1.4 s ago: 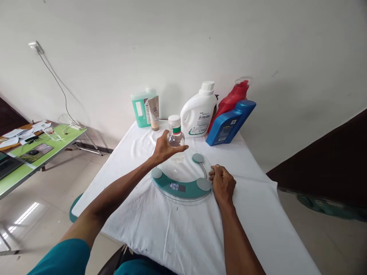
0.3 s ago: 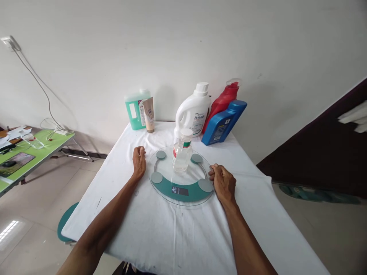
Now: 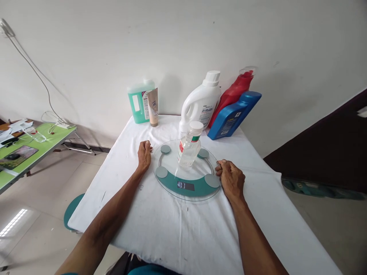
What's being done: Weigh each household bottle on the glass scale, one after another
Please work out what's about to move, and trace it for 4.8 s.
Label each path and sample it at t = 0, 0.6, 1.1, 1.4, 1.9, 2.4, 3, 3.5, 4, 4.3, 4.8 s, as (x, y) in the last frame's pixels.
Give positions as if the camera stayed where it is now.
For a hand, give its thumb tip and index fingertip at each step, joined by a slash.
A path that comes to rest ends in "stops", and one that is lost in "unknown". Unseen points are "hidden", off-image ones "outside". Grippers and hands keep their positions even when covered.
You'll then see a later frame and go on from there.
left hand: (147, 139)/(150, 144) (147, 142)/(150, 148) (149, 142)/(151, 148) (151, 142)/(151, 148) (151, 143)/(151, 148) (156, 147)/(155, 150) (160, 149)/(159, 148) (159, 149)/(154, 157) (165, 150)/(164, 149) (190, 160)/(174, 137) (196, 158)/(186, 148)

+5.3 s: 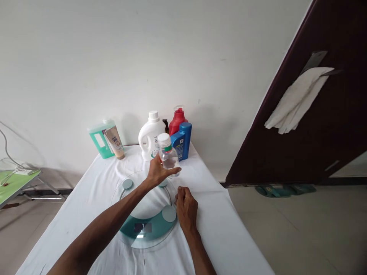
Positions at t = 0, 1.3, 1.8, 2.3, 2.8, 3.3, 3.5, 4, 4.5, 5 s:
small clear bottle with white cap: (168, 155) (186, 156) stops
beige squeeze tube: (115, 142) (115, 142) (120, 141) (102, 154) (140, 172) (146, 174) stops
left hand: (180, 169)/(170, 158) (140, 152)/(132, 149) (125, 147)/(121, 146) (111, 156)/(108, 156) (148, 181)/(144, 178) (150, 188)/(145, 180) (119, 179)/(123, 176) (105, 180)/(114, 184) (106, 180)/(113, 185) (108, 182)/(113, 185)

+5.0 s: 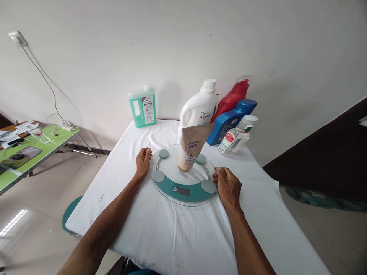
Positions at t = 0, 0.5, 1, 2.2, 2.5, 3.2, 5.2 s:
beige squeeze tube: (192, 147) (192, 147) (192, 147) (188, 147) (186, 145) (207, 117) (207, 124)
left hand: (150, 147)/(151, 151) (150, 150)/(151, 152) (151, 151)/(152, 151) (198, 168)/(187, 151) (200, 163)/(191, 158) (220, 129)/(210, 126) (143, 101)/(137, 108)

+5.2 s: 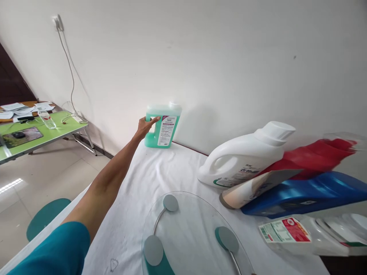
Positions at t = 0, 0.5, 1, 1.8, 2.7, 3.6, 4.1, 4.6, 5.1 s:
translucent jug of green liquid: (162, 127) (146, 135) (153, 185) (230, 241) (227, 233) stops
left hand: (162, 118)/(152, 124) (146, 131)/(131, 136) (141, 182)/(112, 187) (244, 262)/(182, 234) (142, 200)/(139, 205) (143, 203)/(141, 209) (145, 205)/(141, 211) (145, 205)/(142, 211) (149, 207)/(150, 205)

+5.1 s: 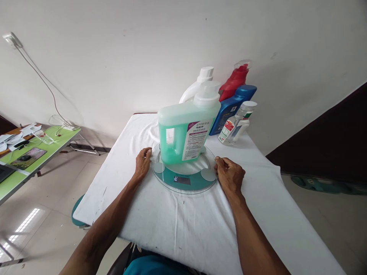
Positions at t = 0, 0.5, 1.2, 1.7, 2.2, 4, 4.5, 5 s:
translucent jug of green liquid: (186, 128) (186, 128) (186, 128) (186, 131) (236, 109) (268, 129) stops
white detergent jug: (196, 86) (196, 86) (196, 86) (196, 86) (196, 86) (196, 86) (200, 97) (183, 86)
left hand: (152, 149)/(153, 151) (153, 147)/(154, 151) (153, 131)/(159, 132) (179, 122)/(166, 135) (235, 87)/(201, 113) (222, 97)/(213, 111) (201, 94)/(190, 104) (186, 84)/(176, 90)
right hand: (217, 158)/(217, 168) (217, 159)/(218, 171) (220, 160)/(218, 168) (228, 171)/(223, 182) (224, 177)/(224, 191) (222, 176)/(218, 189) unknown

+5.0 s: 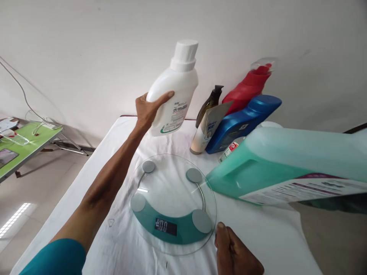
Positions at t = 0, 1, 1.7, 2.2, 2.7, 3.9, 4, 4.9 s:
white detergent jug: (172, 93) (169, 166) stops
left hand: (176, 93)/(162, 99) (159, 169)/(144, 167) (116, 155)/(124, 164) (125, 160)/(128, 167) (125, 162)/(128, 168) (130, 167)/(130, 174) stops
right hand: (217, 225)/(218, 249) (225, 229)/(221, 252) (222, 207)/(220, 216) (218, 204)/(215, 212) (215, 203)/(211, 209) (212, 203)/(209, 199) stops

